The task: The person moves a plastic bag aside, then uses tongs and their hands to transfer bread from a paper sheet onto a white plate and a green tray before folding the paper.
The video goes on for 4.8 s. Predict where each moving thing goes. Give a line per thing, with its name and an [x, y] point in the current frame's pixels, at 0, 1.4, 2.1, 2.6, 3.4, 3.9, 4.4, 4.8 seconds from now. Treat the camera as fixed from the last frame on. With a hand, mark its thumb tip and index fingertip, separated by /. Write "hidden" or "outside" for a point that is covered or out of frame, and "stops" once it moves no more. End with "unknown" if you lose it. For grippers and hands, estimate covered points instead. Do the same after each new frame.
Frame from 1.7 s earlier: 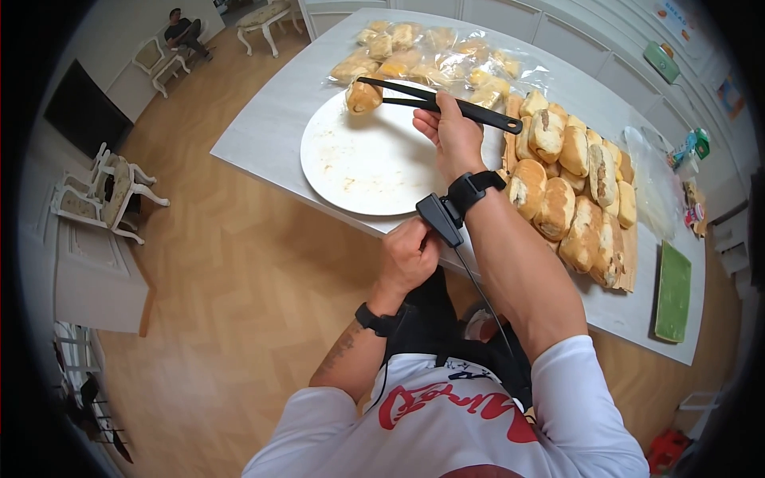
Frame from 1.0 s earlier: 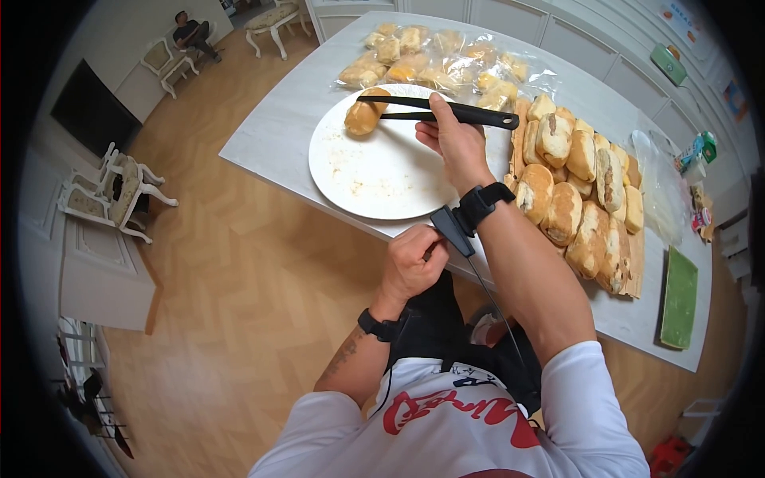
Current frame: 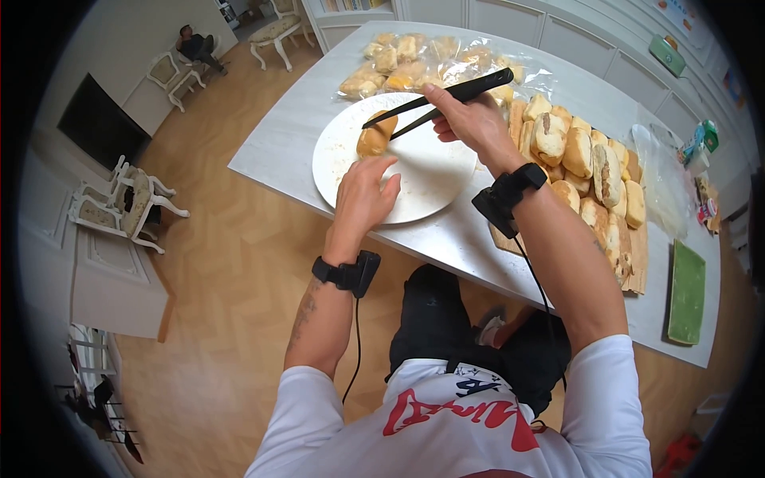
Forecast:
black plastic tongs: [439, 100] [615, 148] [586, 196] [593, 177] [622, 249] [669, 268] [661, 249] [663, 244]
small golden-brown bread roll: [377, 134] [383, 122] [366, 120] [367, 128] stops
left hand: [395, 177]/[392, 159] [406, 142]/[398, 135] [387, 145]/[387, 135] [512, 184]/[531, 151] [548, 230]/[586, 194] [510, 247]/[514, 243] [497, 255]/[496, 255] [497, 256]/[497, 255]
right hand: [426, 88]/[438, 112] [642, 145]/[627, 132] [574, 202]/[579, 184] [577, 176]/[582, 167] [607, 240]/[605, 227] [684, 279]/[671, 272] [679, 255]/[659, 252] [682, 257]/[663, 249]

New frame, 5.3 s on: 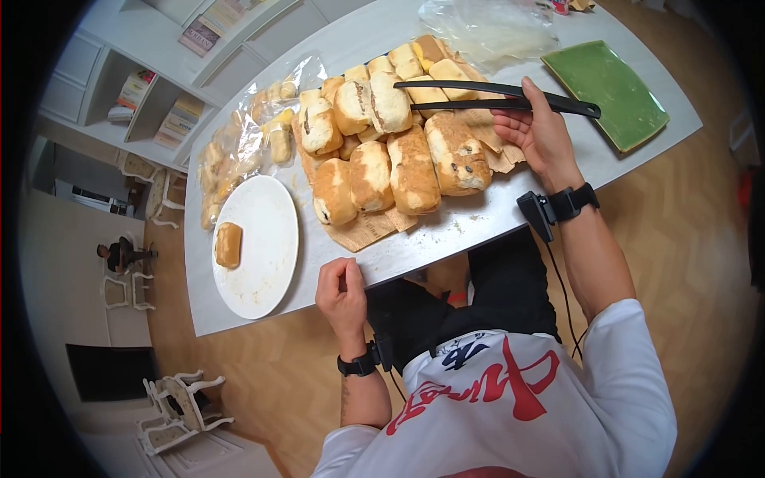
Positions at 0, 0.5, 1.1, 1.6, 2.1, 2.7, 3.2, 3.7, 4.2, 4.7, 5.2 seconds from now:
black plastic tongs: [498, 97] [487, 92] [487, 91] [490, 93] [492, 88] [382, 148] [303, 238] [301, 248] [301, 263] [317, 251] [316, 250]
long pale bread roll: [390, 103] [388, 100] [392, 99] [395, 101] [393, 96] [292, 172] [258, 251] [259, 247] [261, 262] [268, 247] [260, 245]
left hand: [351, 265]/[350, 264] [350, 263]/[350, 265] [350, 263]/[350, 264] [350, 264]/[350, 266] [351, 266]/[350, 266] [344, 267]/[343, 268] [304, 291]/[305, 290] unknown
right hand: [527, 80]/[505, 100] [514, 79]/[497, 94] [511, 77]/[495, 91] [514, 81]/[498, 95] [517, 77]/[503, 88] [424, 131]/[410, 134] [304, 228]/[307, 225] [298, 246]/[301, 236] [296, 263]/[304, 256] [313, 248]/[320, 238] [312, 258]/[315, 238]

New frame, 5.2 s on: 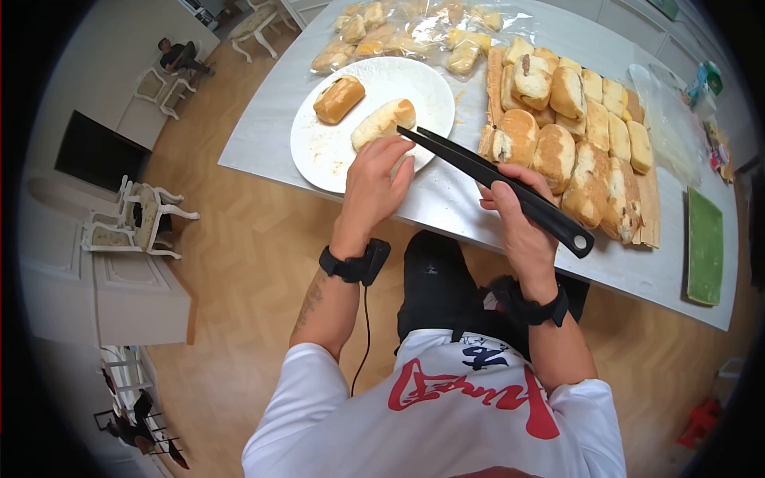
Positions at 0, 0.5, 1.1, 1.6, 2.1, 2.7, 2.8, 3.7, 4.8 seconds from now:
black plastic tongs: [498, 182] [544, 204] [532, 221] [526, 223] [532, 225] [534, 226] [534, 227] [536, 229] [650, 200]
long pale bread roll: [382, 124] [373, 113] [369, 100] [370, 98] [371, 96] [371, 95] [371, 96] [363, 95] [375, 99]
left hand: [408, 158]/[409, 146] [405, 132]/[400, 112] [393, 127]/[391, 106] [394, 127]/[389, 107] [388, 128]/[385, 111] [387, 124]/[381, 107] [388, 120]/[382, 103] [387, 111]/[381, 95] [432, 131]/[433, 110]
right hand: [496, 186]/[500, 170] [556, 222]/[563, 201] [542, 241]/[549, 222] [535, 243]/[540, 223] [539, 241]/[546, 222] [537, 240]/[546, 220] [537, 243]/[546, 222] [537, 242]/[546, 222] [681, 223]/[670, 213]

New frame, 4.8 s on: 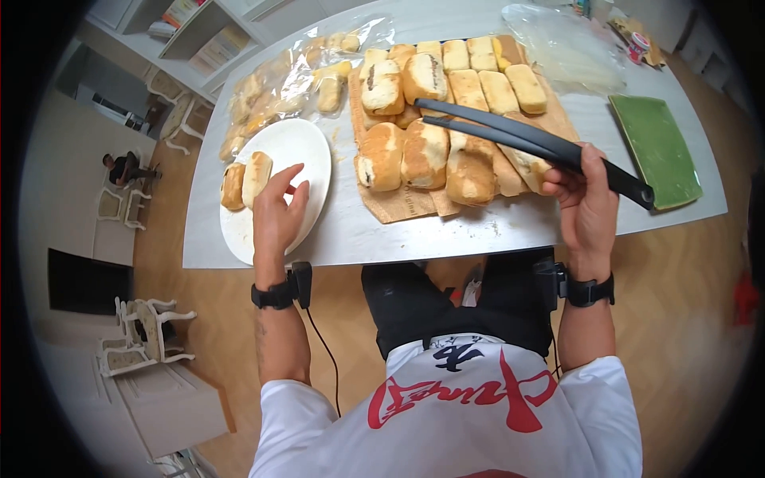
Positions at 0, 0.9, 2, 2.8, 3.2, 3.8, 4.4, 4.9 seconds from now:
black plastic tongs: [538, 143] [563, 155] [528, 79] [523, 75] [522, 74] [530, 80] [542, 81] [504, 97]
plump bread roll with brown filling: [424, 79] [424, 79] [424, 79] [425, 78] [426, 78] [431, 80] [436, 66] [384, 78]
left hand: [304, 187]/[299, 167] [339, 214]/[342, 200] [349, 220]/[351, 209] [349, 219]/[351, 208] [350, 219]/[353, 208] [349, 219]/[351, 207] [349, 219]/[352, 209] [344, 221]/[346, 211]
right hand: [588, 149]/[572, 144] [608, 169]/[591, 162] [558, 66]/[544, 80] [547, 63]/[534, 73] [548, 64]/[539, 70] [562, 71]/[552, 75] [581, 79]/[570, 81] [566, 106]/[549, 103]

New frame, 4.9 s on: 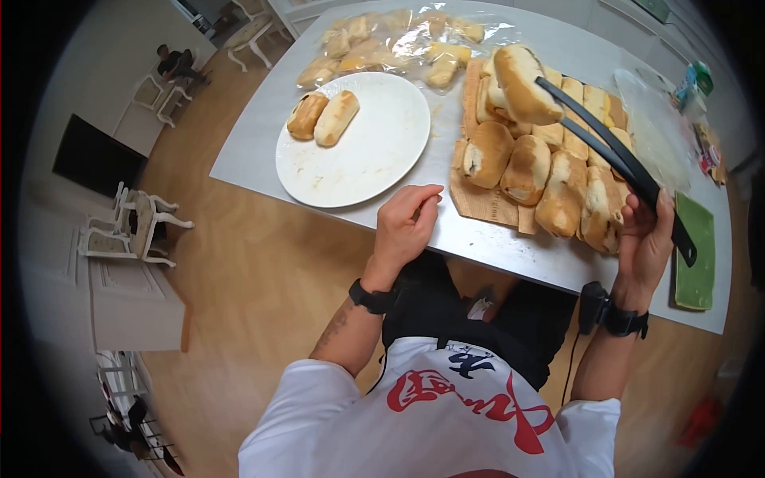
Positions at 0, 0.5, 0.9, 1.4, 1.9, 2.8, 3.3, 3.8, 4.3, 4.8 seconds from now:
black plastic tongs: [622, 158] [520, 187] [490, 200] [469, 221] [485, 224] stops
plump bread roll with brown filling: [526, 85] [413, 134] [380, 157] [350, 152] [359, 145] [369, 130] [367, 126] stops
left hand: [430, 198]/[437, 189] [392, 206]/[397, 195] [385, 196]/[388, 185] [360, 186]/[357, 172] [364, 172]/[355, 159] [371, 155]/[371, 137] [367, 153]/[377, 137] [364, 153]/[376, 137] [358, 149]/[372, 136] [357, 148]/[374, 129]
right hand: [665, 191]/[652, 181] [561, 197]/[553, 193] [505, 200]/[507, 198] [482, 227]/[487, 220] [499, 232]/[503, 224] [479, 241]/[491, 218] stops

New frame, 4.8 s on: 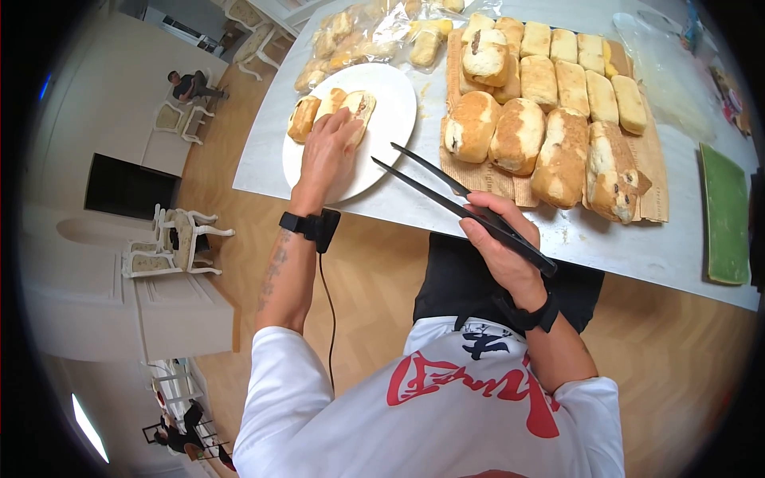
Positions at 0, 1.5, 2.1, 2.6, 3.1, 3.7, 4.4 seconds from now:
black plastic tongs: [469, 208] [465, 207] [465, 204] [462, 204] [461, 203] [467, 205] [612, 156]
left hand: [347, 144]/[359, 122] [348, 150]/[348, 145] [348, 143]/[347, 142] [309, 144]/[309, 147] [322, 142]/[321, 143] [352, 146]/[354, 141] [403, 171]/[404, 166]
right hand: [464, 225]/[474, 197] [464, 227]/[472, 199] [463, 226]/[472, 198] [463, 227]/[471, 199] [461, 227]/[470, 199] [463, 227]/[471, 200] [649, 181]/[637, 160]

